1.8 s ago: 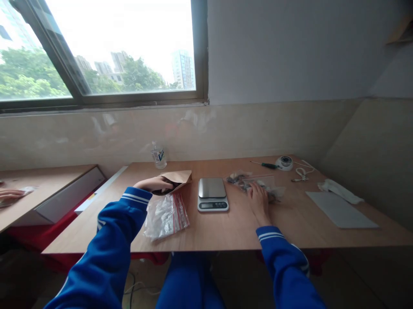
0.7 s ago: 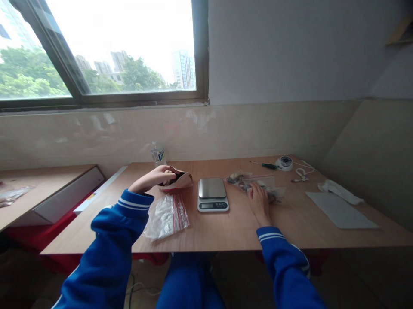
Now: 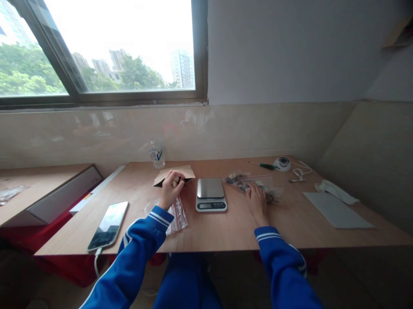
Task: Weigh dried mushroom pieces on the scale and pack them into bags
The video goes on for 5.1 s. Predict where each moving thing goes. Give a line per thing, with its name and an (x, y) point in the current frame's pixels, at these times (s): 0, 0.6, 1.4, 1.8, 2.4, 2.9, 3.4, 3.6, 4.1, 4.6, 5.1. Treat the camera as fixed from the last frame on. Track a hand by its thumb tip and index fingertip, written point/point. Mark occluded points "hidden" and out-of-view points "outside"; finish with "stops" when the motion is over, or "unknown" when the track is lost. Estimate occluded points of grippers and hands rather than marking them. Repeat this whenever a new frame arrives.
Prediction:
brown kraft paper pouch: (176, 175) (176, 175) (176, 175) (176, 175) (173, 180) (158, 179) (147, 177) (147, 176) (155, 178) stops
handful of pale dried mushroom pieces: (175, 181) (210, 184) stops
left hand: (183, 180)/(183, 180) (212, 180)/(211, 180) (207, 181)/(208, 179) (183, 194)/(185, 184) (165, 196)/(165, 190) (164, 192)/(164, 193) (165, 194)/(166, 197) stops
right hand: (249, 190)/(247, 184) (250, 189)/(247, 184) (250, 189)/(247, 183) (250, 189)/(247, 184) (249, 191)/(244, 183) (181, 213)/(170, 207) (174, 198)/(170, 198) unknown

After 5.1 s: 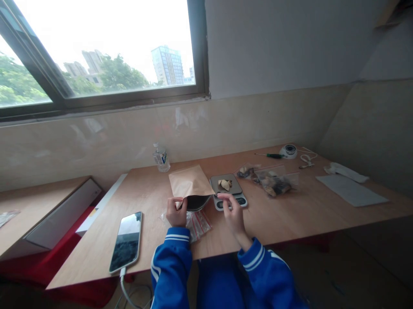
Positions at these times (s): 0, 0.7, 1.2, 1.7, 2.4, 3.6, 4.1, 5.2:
brown dried mushroom piece: hidden hidden hidden hidden hidden (189, 208) (193, 209) (229, 189)
right hand: (225, 200)/(218, 197) (197, 215)/(186, 207) unknown

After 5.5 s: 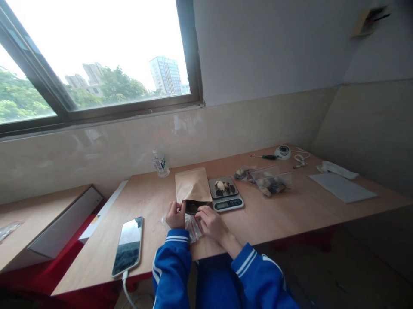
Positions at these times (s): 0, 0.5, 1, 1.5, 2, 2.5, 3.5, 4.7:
left hand: (183, 200)/(181, 211) (184, 201)/(182, 210) (181, 200)/(179, 206) (177, 198)/(176, 197) (180, 203)/(181, 211) (184, 203)/(184, 210) (182, 201)/(182, 208) (178, 200)/(177, 206)
right hand: (204, 218)/(195, 217) (197, 214)/(189, 210) (234, 186)/(232, 181) (236, 186)/(230, 183) (189, 214)/(183, 209) (184, 207)/(183, 206) unknown

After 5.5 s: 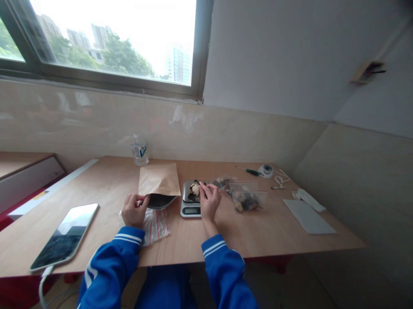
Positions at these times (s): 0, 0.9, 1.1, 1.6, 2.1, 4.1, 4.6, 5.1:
left hand: (148, 195)/(144, 200) (150, 196)/(146, 201) (150, 196)/(147, 201) (150, 196)/(147, 200) (151, 196)/(147, 201) (154, 199)/(150, 207) (154, 199)/(150, 207) (151, 197)/(147, 205)
right hand: (202, 187)/(201, 183) (222, 192)/(218, 197) (222, 193)/(218, 197) (221, 193)/(217, 197) (190, 211)/(185, 210) unknown

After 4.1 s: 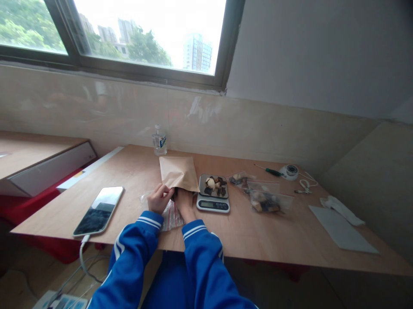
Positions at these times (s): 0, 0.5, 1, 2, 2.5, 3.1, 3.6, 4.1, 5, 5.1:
dark dried mushroom chunk: hidden hidden hidden (223, 192) (221, 191) (241, 191) (247, 206) stops

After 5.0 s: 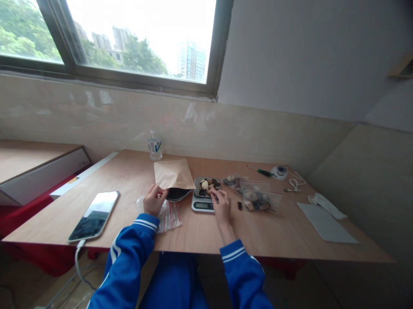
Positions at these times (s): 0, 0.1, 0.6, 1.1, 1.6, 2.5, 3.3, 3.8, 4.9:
small clear zip bag: hidden hidden hidden hidden (166, 210) (166, 210) (171, 198) (192, 179) (184, 191)
left hand: (167, 189)/(162, 195) (167, 189)/(162, 195) (167, 189)/(162, 195) (162, 186)/(160, 189) (160, 187)/(161, 184) (152, 189)/(156, 186) (179, 209)/(177, 218) (195, 197)/(194, 194) (181, 193)/(180, 205)
right hand: (213, 193)/(211, 189) (215, 193)/(213, 187) (222, 198)/(215, 198) (222, 198)/(216, 199) (224, 197)/(218, 193) (226, 197)/(221, 193) (199, 207)/(195, 206) (198, 197)/(194, 191) (209, 192)/(214, 188)

